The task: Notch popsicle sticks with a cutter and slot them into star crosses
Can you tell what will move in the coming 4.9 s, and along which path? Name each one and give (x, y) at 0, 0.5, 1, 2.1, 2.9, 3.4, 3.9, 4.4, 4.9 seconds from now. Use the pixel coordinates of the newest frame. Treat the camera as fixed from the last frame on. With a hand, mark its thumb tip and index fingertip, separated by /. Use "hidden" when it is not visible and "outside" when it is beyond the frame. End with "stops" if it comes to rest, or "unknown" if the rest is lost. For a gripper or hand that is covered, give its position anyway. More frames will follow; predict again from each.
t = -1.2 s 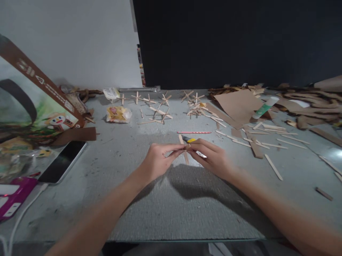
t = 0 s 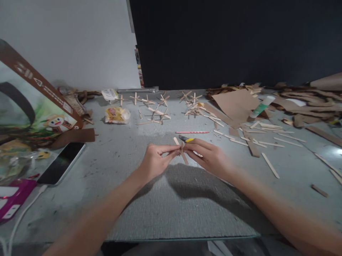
popsicle stick star cross: (181, 149) (184, 143) (183, 143) (181, 143) (182, 141) (181, 143) (185, 147) (184, 153) (191, 148)
left hand: (180, 152)/(183, 149) (187, 153)/(183, 136) (191, 157)/(185, 141) (186, 151)/(183, 143) (184, 150)/(182, 139) (185, 153)/(177, 141) (178, 159)/(183, 150) (177, 163)/(187, 153) (187, 166)/(181, 149)
right hand: (188, 153)/(180, 152) (188, 145)/(187, 145) (185, 144)/(184, 144) (184, 145)/(182, 145) (185, 144)/(183, 144) (184, 145)/(182, 146) (186, 148)/(187, 149) (184, 151)/(186, 153) (189, 149)/(189, 150)

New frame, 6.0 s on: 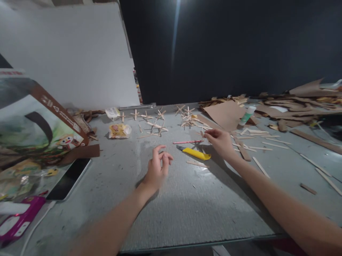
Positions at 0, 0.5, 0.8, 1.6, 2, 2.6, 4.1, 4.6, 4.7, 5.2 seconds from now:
popsicle stick star cross: (204, 136) (198, 137) (177, 155) (174, 155) (173, 156) (176, 148) (169, 127) stops
left hand: (168, 154)/(165, 149) (169, 154)/(170, 151) (180, 161)/(178, 163) (172, 160)/(174, 163) (172, 159)/(175, 162) (170, 157)/(172, 154) (160, 152)/(164, 150) stops
right hand: (204, 134)/(204, 135) (200, 134)/(200, 136) (183, 156)/(180, 154) (181, 157)/(178, 157) (180, 158)/(177, 159) (180, 149)/(179, 149) (254, 134)/(255, 136) (250, 133)/(253, 131) unknown

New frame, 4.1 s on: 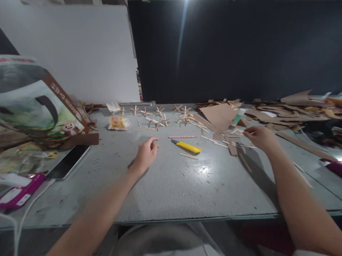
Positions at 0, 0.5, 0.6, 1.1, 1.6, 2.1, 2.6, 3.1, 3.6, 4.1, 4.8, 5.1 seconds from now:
wooden popsicle stick: hidden hidden hidden (199, 125) (161, 146) (153, 146) (156, 148) (157, 152) (157, 150) (158, 150) (158, 148) (157, 146)
pair of popsicle sticks: hidden hidden hidden (200, 127) (166, 149) (166, 147) (165, 146) (164, 147) (164, 147) (164, 148) (169, 148) (169, 148)
left hand: (155, 143)/(159, 142) (156, 145)/(161, 144) (156, 145)/(161, 144) (155, 145)/(160, 144) (158, 145)/(159, 144) (151, 141)/(150, 137) (153, 143)/(149, 141) (154, 146)/(155, 144) (157, 151)/(154, 148) (155, 149)/(152, 150) (156, 149)/(152, 151) (155, 147)/(151, 153)

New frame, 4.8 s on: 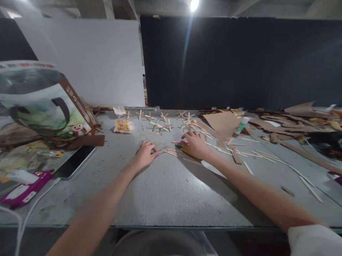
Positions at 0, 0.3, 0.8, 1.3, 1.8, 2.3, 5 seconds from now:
red striped pencil: (184, 143) (184, 142) (170, 142) (182, 130) (179, 121) (177, 126) (179, 127)
yellow utility knife: (188, 151) (188, 151) (188, 151) (204, 137) (200, 137) stops
wooden popsicle stick: (162, 151) (162, 149) (163, 152) (165, 146) (164, 141) stops
left hand: (159, 152)/(156, 154) (159, 150)/(155, 156) (161, 148)/(165, 147) (163, 141)/(168, 137) (168, 147)/(167, 138) (168, 148)/(167, 141) unknown
right hand: (181, 142)/(181, 141) (187, 141)/(188, 142) (170, 151)/(175, 149) (185, 135)/(185, 137) (176, 126)/(173, 135) (172, 132)/(172, 140) (175, 133)/(172, 141)

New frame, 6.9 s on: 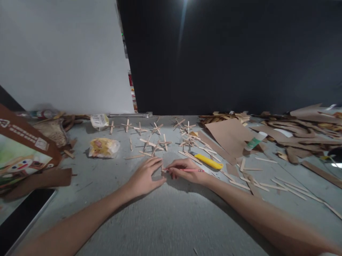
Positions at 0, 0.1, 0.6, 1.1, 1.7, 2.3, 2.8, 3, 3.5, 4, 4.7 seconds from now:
left hand: (165, 179)/(166, 164) (165, 180)/(166, 164) (164, 181)/(167, 166) (165, 181)/(167, 166) (166, 182)/(167, 166) (165, 182)/(168, 166) (153, 166)/(159, 160) (151, 167)/(159, 160) (151, 168)/(159, 161) (151, 169)/(159, 162) (151, 169)/(159, 164)
right hand: (169, 169)/(166, 173) (170, 169)/(166, 172) (170, 173)/(169, 175) (170, 173)/(171, 176) (169, 173)/(172, 177) stops

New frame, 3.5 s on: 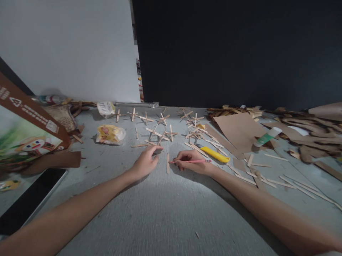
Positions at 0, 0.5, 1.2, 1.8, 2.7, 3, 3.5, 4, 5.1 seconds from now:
left hand: (156, 156)/(163, 150) (156, 157)/(164, 151) (155, 158)/(163, 153) (156, 158)/(164, 153) (170, 170)/(171, 156) stops

